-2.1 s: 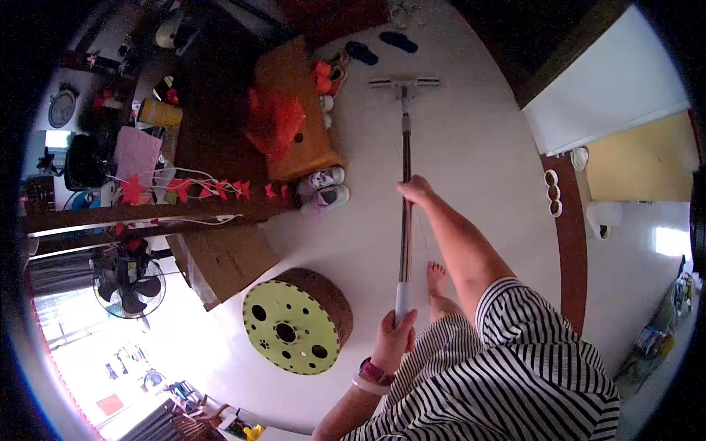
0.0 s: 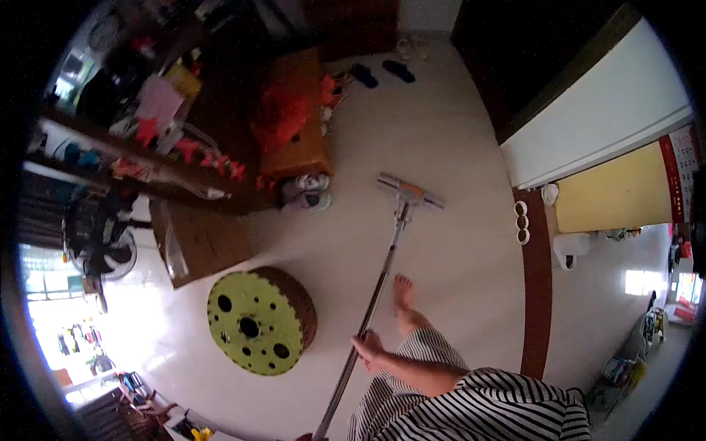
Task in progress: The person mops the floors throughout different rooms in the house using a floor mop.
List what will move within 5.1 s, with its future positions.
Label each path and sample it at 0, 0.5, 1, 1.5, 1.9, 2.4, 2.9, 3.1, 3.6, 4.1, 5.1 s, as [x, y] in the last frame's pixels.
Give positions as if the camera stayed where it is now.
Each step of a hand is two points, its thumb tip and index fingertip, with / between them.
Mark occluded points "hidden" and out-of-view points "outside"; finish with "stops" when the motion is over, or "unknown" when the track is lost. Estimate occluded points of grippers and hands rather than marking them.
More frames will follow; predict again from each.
sponge mop with metal handle: [379, 282] [454, 122] [391, 222] [407, 127] [348, 238] [383, 144] [393, 218] [436, 179] [422, 231] [429, 313] [567, 333]
left hand: [327, 423]/[325, 431] [442, 200]/[436, 212] [336, 390]/[334, 398] [405, 237]/[401, 242] [287, 388]/[285, 391] [379, 275]/[372, 274] [247, 348]/[245, 339] [328, 294]/[322, 287] [292, 349]/[294, 329] [243, 335]/[251, 320] [505, 389]/[504, 368]
right hand: [359, 319]/[366, 325] [437, 157]/[443, 160] [353, 312]/[356, 317] [393, 179]/[395, 182] [296, 337]/[307, 330] [368, 202]/[371, 207] [318, 270]/[320, 266] [377, 228]/[375, 232] [350, 271]/[351, 275] [353, 315]/[350, 314] [536, 343]/[546, 337]

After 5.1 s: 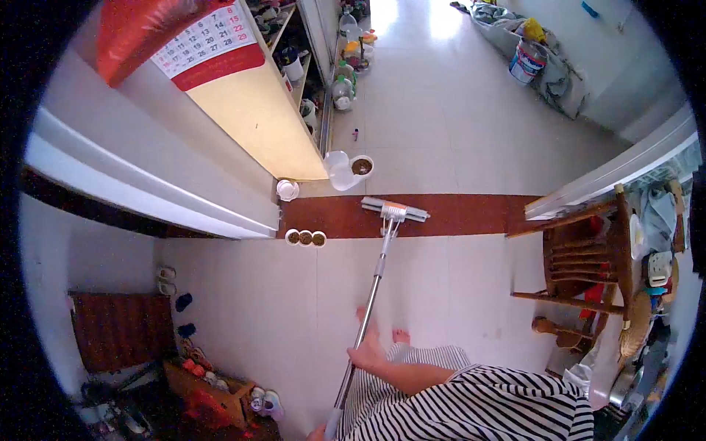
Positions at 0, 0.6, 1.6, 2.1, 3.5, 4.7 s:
sponge mop with metal handle: [375, 287] [415, 152] [438, 9] outside outside outside
left hand: [335, 433]/[330, 417] [412, 254]/[403, 254] [454, 27]/[452, 31] outside outside outside
right hand: [355, 348]/[360, 327] [402, 194]/[406, 202] [441, 17]/[439, 22] outside outside outside

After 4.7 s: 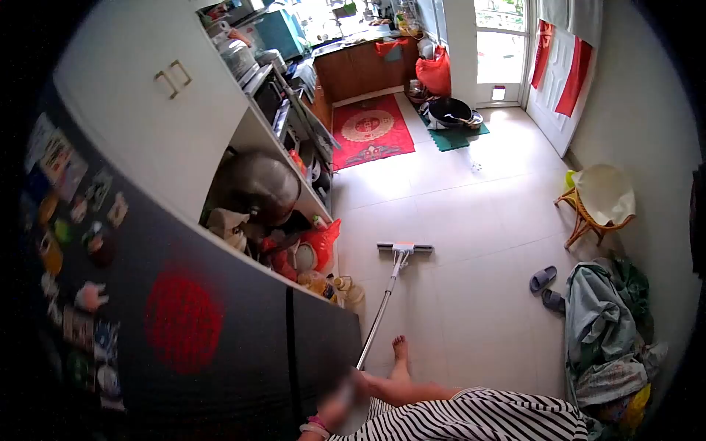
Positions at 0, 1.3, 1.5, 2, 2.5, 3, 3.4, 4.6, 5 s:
sponge mop with metal handle: [382, 309] [416, 157] [415, 173] [433, 194] [456, 144] [445, 176] [454, 139] [427, 109] [447, 111]
left hand: [351, 394]/[353, 397] [408, 200]/[406, 203] [393, 232]/[389, 235] [396, 250]/[391, 255] [442, 178]/[438, 183] [419, 210]/[412, 220] [442, 169]/[439, 175] [399, 117]/[398, 122] [400, 94]/[403, 99]
right hand: [355, 372]/[347, 377] [407, 186]/[409, 189] [400, 211]/[401, 213] [412, 227]/[412, 230] [446, 169]/[446, 171] [426, 203]/[425, 206] [444, 166]/[444, 169] [417, 131]/[416, 134] [447, 116]/[448, 116]

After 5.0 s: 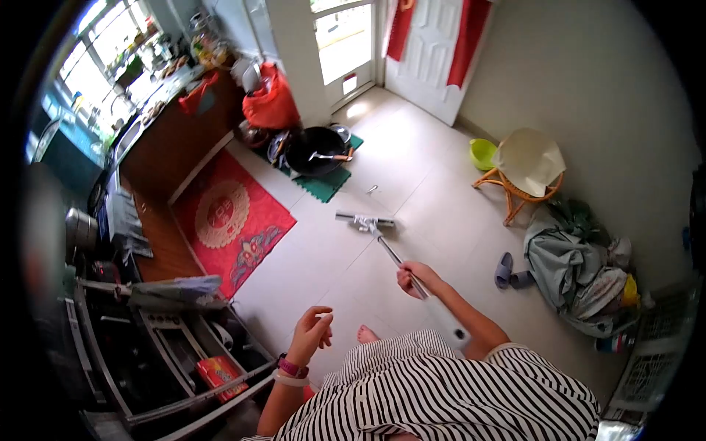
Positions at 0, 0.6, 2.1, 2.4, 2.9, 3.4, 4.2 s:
sponge mop with metal handle: [395, 258] [498, 322] hidden [618, 407] outside [620, 429] hidden
left hand: [331, 318]/[336, 314] [507, 330]/[510, 322] unknown
right hand: [400, 267]/[406, 271] [510, 329]/[498, 330] [629, 385]/[632, 388] [618, 408]/[616, 409] outside [623, 428]/[621, 430] unknown

